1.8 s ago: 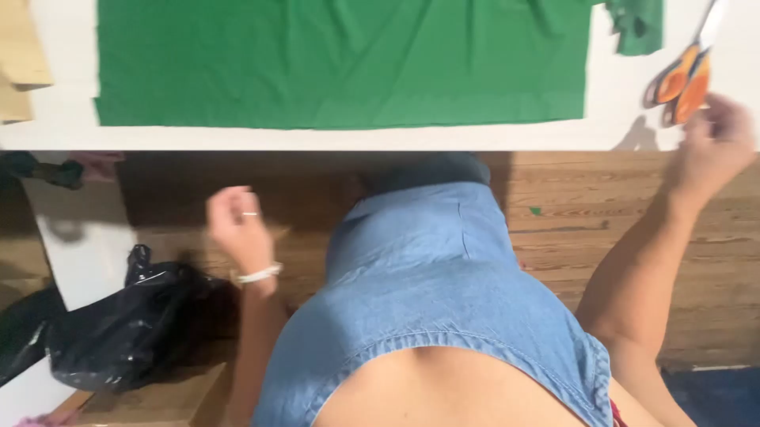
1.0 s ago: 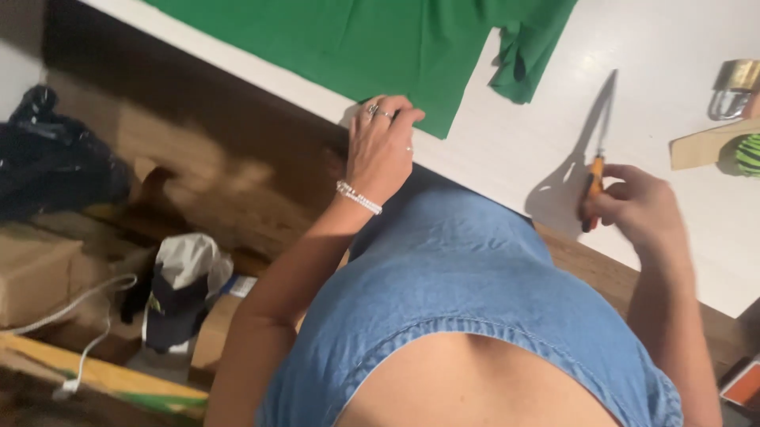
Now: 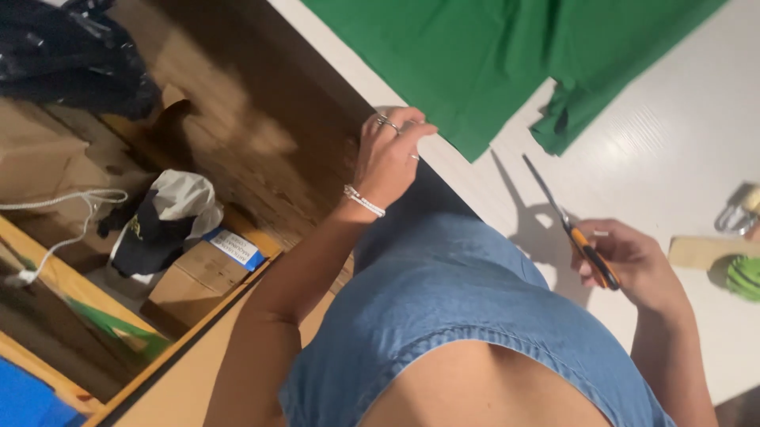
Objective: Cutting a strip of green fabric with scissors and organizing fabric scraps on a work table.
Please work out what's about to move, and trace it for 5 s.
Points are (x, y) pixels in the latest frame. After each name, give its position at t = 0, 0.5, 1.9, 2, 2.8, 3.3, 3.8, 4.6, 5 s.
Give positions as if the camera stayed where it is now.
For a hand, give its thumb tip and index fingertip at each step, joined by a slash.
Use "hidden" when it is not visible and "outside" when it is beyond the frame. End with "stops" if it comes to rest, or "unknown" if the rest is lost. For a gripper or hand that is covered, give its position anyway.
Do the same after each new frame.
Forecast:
orange-handled scissors: (569, 225) (522, 194) (539, 222) (539, 223) (526, 201) (512, 194) (511, 192) (517, 196) (516, 196)
large green fabric: (505, 53) (505, 53) (513, 71) stops
left hand: (406, 139)/(433, 132) (309, 44)/(341, 7) (460, 132)/(474, 117) (462, 123)/(465, 127) (389, 166)/(400, 160) (441, 170)/(453, 147) (437, 166)/(443, 152) (435, 129)/(471, 134) (422, 129)/(473, 130)
right hand: (585, 269)/(576, 232) (537, 235)/(528, 200) (556, 257)/(545, 227) (554, 260)/(544, 230) (545, 234)/(532, 204) (527, 231)/(519, 197) (524, 231)/(517, 195) (533, 236)/(525, 200) (535, 235)/(526, 200)

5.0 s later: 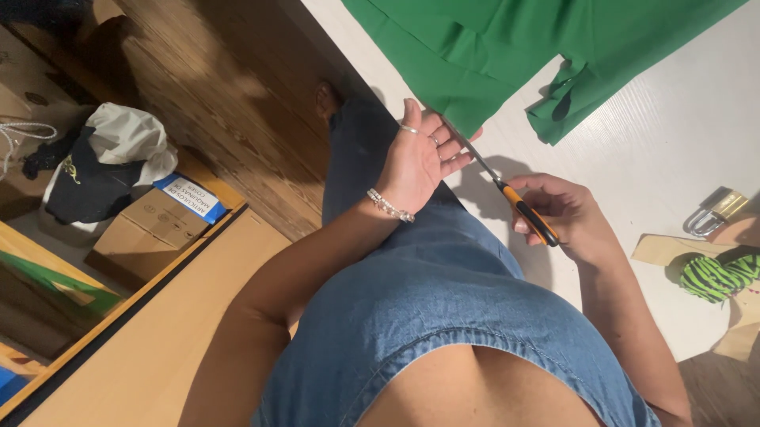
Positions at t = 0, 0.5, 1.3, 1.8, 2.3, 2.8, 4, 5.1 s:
large green fabric: (522, 45) (522, 43) (527, 26) outside stops
left hand: (407, 98)/(463, 104) (398, 101)/(458, 106) (394, 99)/(460, 106) (417, 110)/(445, 122) (433, 140)/(428, 121) (440, 116)/(438, 118) (447, 123)/(451, 108) (432, 126)/(428, 129)
right hand: (514, 226)/(509, 187) (534, 224)/(514, 189) (512, 216)/(505, 180) (528, 223)/(509, 191) (520, 222)/(504, 192) (528, 222)/(508, 193) (534, 225)/(517, 195) (511, 216)/(501, 184)

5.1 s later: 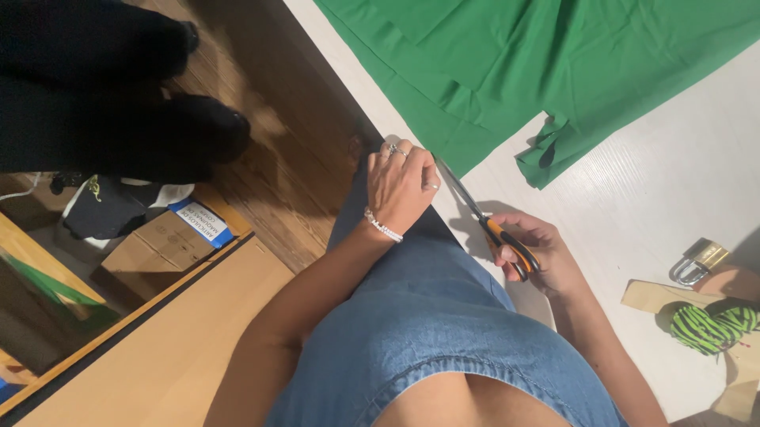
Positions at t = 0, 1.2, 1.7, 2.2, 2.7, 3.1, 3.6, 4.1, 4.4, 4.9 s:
orange-handled scissors: (482, 219) (479, 219) (469, 202) (465, 197) (461, 188) (460, 187) (455, 177) (447, 166) (441, 156) (429, 144)
left hand: (428, 166)/(424, 169) (425, 169)/(422, 169) (423, 172)/(421, 172) (424, 176)/(421, 179) (424, 176)/(421, 180) stops
right hand: (499, 253)/(491, 223) (498, 251)/(488, 223) (480, 239)/(476, 206) (474, 233)/(472, 201) (471, 226)/(470, 195) (470, 225)/(469, 192) (465, 215)/(463, 182) (456, 202)/(455, 171) (448, 190)/(447, 154) (438, 177)/(437, 145)

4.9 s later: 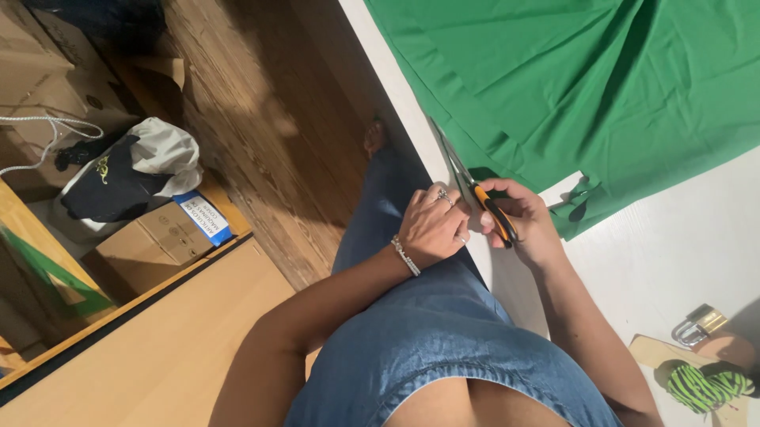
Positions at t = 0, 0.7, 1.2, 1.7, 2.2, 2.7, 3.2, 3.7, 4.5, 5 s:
orange-handled scissors: (473, 185) (468, 175) (463, 162) (455, 145) (453, 143) (445, 120) (436, 103) (432, 93) (420, 72) (412, 52)
thin green fabric strip: (456, 176) (453, 175) (452, 170) (449, 166) (446, 164) (443, 157) (441, 152) (438, 149) (434, 149) (432, 144)
left hand: (463, 220)/(463, 215) (462, 219)/(461, 219) (463, 219)/(458, 222) (461, 219)/(459, 221) (461, 220)/(460, 220) (461, 220)/(460, 221) (464, 222)/(460, 220) (466, 223)/(459, 223) (465, 233)/(462, 232) (465, 240)/(463, 234)
right hand: (479, 217)/(479, 186) (474, 206)/(475, 176) (466, 194)/(468, 163) (462, 173)/(463, 144) (460, 174)/(460, 145) (450, 151)/(453, 121) (441, 134)/(443, 106) (437, 122)/(438, 96) (425, 99)/(428, 75) (415, 81)/(418, 57)

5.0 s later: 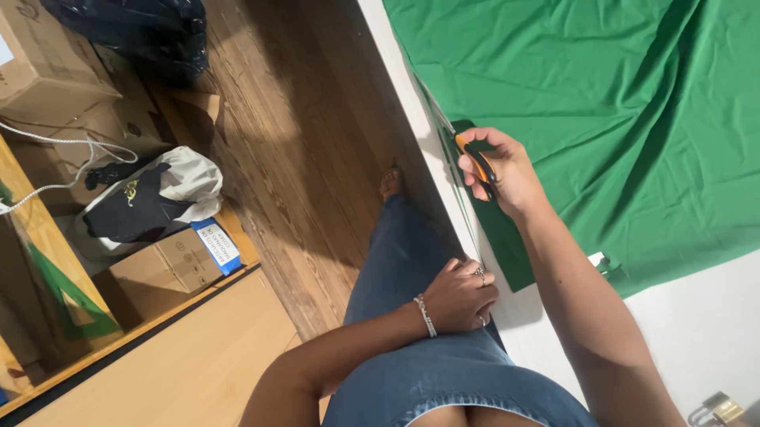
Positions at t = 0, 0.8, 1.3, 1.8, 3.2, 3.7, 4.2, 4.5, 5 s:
orange-handled scissors: (456, 135) (442, 116) (438, 101) (433, 92) (422, 64) (420, 54) (416, 49) (412, 32) (408, 33)
thin green fabric strip: (462, 211) (461, 203) (459, 201) (459, 198) (455, 196) (453, 191) (452, 188) (450, 181) (451, 180)
right hand: (457, 161)/(461, 139) (442, 143)/(448, 123) (437, 126)/(443, 108) (434, 118)/(441, 103) (428, 82)/(428, 77) (426, 74)/(426, 71) (418, 76)/(422, 65) (418, 53)/(420, 50) (411, 55)/(416, 48)

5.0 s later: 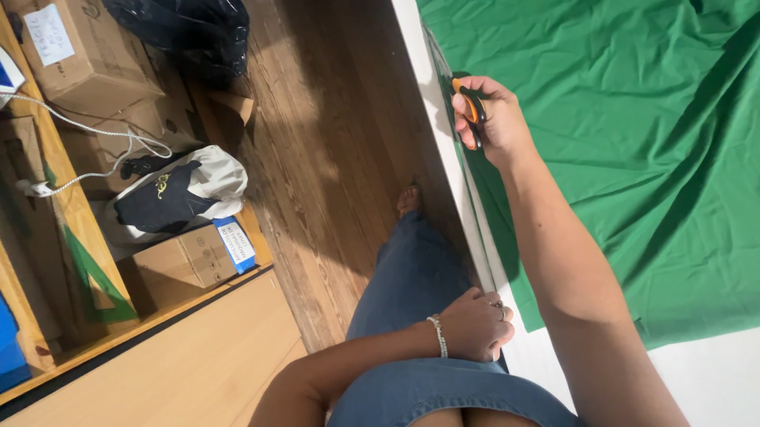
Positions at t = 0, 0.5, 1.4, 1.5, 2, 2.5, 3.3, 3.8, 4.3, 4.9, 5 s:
orange-handled scissors: (454, 82) (449, 68) (612, 310) (627, 333) outside outside stops
large green fabric: (617, 154) (617, 154) (617, 154) (617, 154) (617, 154) (566, 182) (553, 162) (526, 165) (541, 196) (550, 221) (550, 222)
thin green fabric strip: (474, 211) (473, 205) (590, 303) (606, 316) (694, 390) stops
right hand: (451, 96)/(456, 89) (450, 79)/(453, 75) unknown

